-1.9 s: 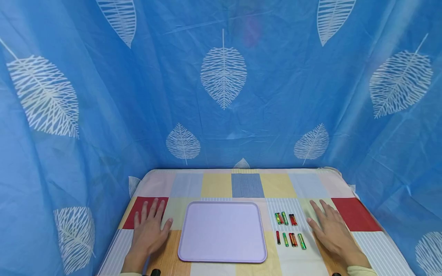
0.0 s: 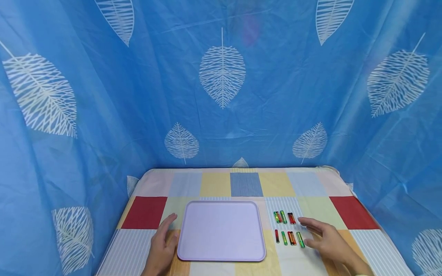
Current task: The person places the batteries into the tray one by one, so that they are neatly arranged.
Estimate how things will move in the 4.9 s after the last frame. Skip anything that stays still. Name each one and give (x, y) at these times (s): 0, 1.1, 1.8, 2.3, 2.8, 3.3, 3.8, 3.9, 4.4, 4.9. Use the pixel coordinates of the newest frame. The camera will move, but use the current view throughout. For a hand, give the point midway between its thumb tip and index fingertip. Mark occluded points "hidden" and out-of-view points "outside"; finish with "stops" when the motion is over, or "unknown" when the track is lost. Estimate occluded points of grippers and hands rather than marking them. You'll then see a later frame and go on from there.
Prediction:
green AA battery: (300, 239) (300, 238) (281, 225) (254, 220) (227, 220) (205, 221) (191, 224) (190, 225) (186, 227) (184, 228)
left hand: (177, 225) (182, 238) stops
right hand: (302, 232) (297, 241) (280, 226) (254, 221) (226, 221) (204, 223) (188, 225) (187, 226) (183, 228) (182, 229)

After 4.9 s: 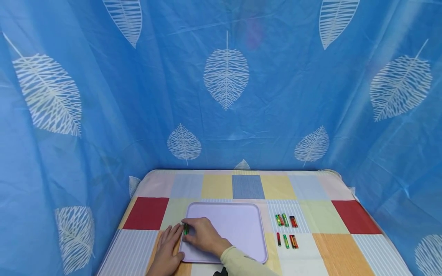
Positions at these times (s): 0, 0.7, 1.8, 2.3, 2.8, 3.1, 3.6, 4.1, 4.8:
right hand: (183, 230) (196, 227) (234, 220) (261, 220) (283, 226) (292, 230) (296, 239) (294, 242) (292, 234)

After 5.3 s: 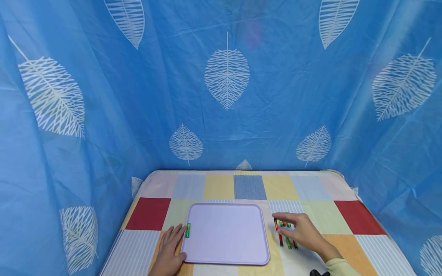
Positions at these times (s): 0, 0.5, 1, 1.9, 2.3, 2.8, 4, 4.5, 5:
red and black battery: (276, 224) (260, 220) (248, 220) (218, 221) (206, 224) (195, 228) (191, 229) stops
right hand: (277, 224) (261, 221) (248, 221) (218, 222) (206, 224) (195, 228) (191, 229) (201, 229) (216, 230)

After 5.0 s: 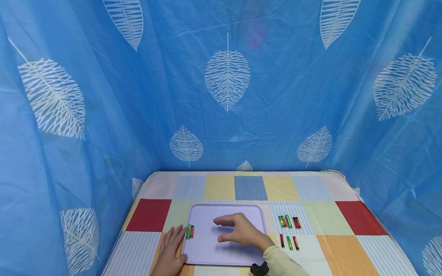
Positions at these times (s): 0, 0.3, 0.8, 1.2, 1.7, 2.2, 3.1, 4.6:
red and black battery: (296, 243) (296, 243) (296, 243) (296, 243) (296, 243) (296, 243) (295, 242) (239, 227)
right hand: (217, 232) (229, 232) (252, 237) (269, 237) (287, 238) (293, 243) (293, 243) (240, 228)

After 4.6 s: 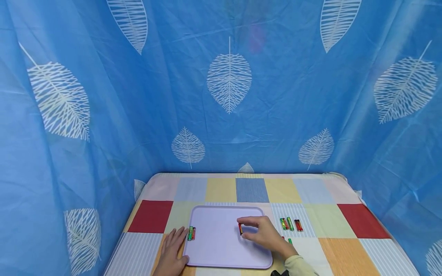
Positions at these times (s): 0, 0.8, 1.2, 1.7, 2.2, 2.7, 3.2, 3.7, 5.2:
red and black battery: (240, 228) (213, 229) (203, 231) (198, 232) stops
right hand: (241, 230) (213, 230) (203, 231) (197, 233) (194, 234) (196, 234) (206, 230) (217, 228) (277, 235)

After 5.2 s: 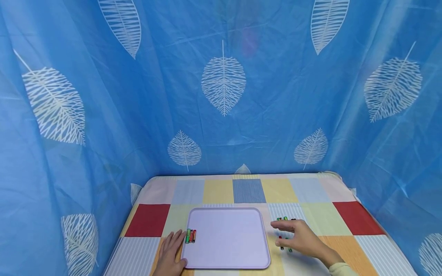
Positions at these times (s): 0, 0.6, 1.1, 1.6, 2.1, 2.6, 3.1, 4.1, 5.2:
slim green and yellow battery: (290, 250) (290, 250) (288, 244) (288, 241) (273, 231) (253, 225) (241, 223) (214, 227) (199, 234)
right hand: (275, 235) (289, 242) (286, 246) (286, 243) (273, 232) (253, 227) (241, 224) (213, 227) (196, 236)

